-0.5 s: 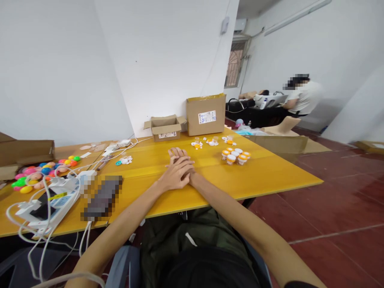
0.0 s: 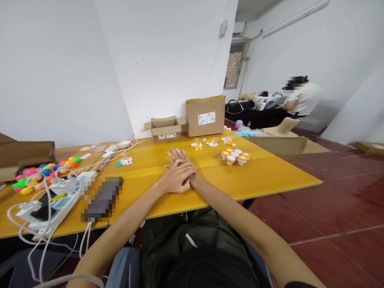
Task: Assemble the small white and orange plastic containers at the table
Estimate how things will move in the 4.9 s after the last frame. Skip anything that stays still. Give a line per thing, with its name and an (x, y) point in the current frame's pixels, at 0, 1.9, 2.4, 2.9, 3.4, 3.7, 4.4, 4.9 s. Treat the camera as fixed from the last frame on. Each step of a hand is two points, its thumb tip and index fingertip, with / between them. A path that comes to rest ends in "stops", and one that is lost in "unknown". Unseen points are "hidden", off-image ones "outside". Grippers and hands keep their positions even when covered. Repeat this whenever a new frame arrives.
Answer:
cluster of small white and orange plastic containers: (235, 157) (235, 157) (235, 157) (235, 157) (224, 155) (220, 156) (183, 152) (169, 147)
left hand: (189, 181)/(199, 174) (196, 181)/(203, 167) (183, 168)/(188, 156) (182, 168)/(186, 154) (181, 167)/(185, 154) (181, 167)/(184, 154) (178, 162)/(177, 147) (173, 159)/(171, 144)
right hand: (165, 166)/(165, 153) (178, 163)/(175, 155) (201, 160)/(197, 151) (209, 159)/(209, 150) (219, 156)/(220, 147) (210, 161)/(210, 150) (176, 155)/(175, 148) (165, 145)/(165, 139)

